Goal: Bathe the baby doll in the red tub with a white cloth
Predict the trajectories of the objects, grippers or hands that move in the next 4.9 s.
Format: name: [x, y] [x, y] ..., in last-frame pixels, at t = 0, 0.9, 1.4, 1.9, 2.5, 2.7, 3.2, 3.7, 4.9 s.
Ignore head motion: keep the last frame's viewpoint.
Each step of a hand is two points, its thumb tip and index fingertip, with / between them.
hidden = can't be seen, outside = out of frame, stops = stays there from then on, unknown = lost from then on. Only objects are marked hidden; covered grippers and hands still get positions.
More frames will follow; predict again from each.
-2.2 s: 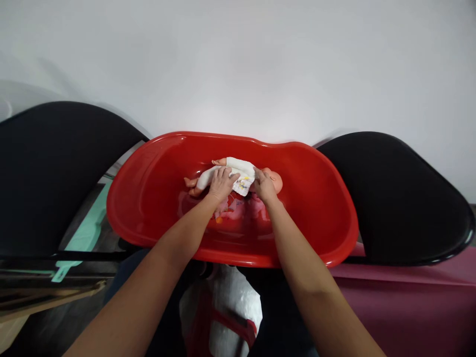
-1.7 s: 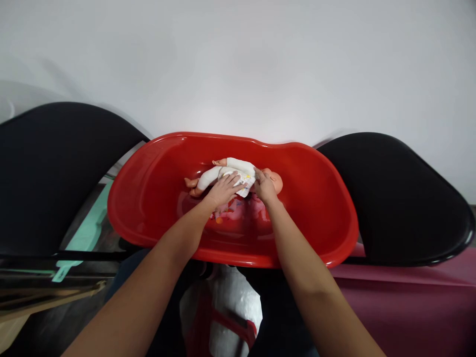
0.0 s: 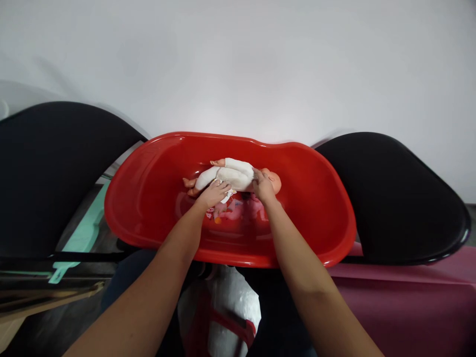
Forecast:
white patterned cloth: [224, 191] [244, 182] [233, 178] [245, 174] [247, 180] [244, 181] [239, 183] [217, 176] [208, 178]
left hand: [224, 195]/[227, 195] [239, 185]/[246, 180] [227, 179]/[235, 173] [240, 177]/[246, 169] [239, 183]/[248, 178] [236, 185]/[245, 180] [231, 187]/[240, 180] [211, 180]/[219, 173] [200, 180]/[212, 172]
right hand: [254, 180]/[252, 168] [255, 179]/[252, 168] [255, 180]/[253, 168] [253, 179]/[251, 170] [253, 181]/[251, 171] [253, 180]/[251, 168] [250, 182]/[252, 168] [251, 181]/[252, 168] [240, 183]/[240, 164]

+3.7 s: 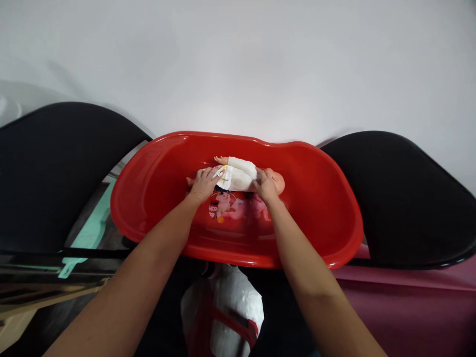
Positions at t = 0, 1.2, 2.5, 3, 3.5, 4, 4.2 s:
white patterned cloth: [220, 176] [211, 177] [218, 174] [202, 174] [202, 176] [200, 182] [205, 174]
left hand: [215, 180]/[223, 173] [204, 180]/[215, 172] [218, 185]/[222, 175] [201, 179]/[201, 174] [212, 181]/[213, 167] [206, 184]/[197, 175] [210, 179]/[205, 173]
right hand: [254, 181]/[255, 167] [244, 183]/[244, 163] [226, 179]/[227, 161] stops

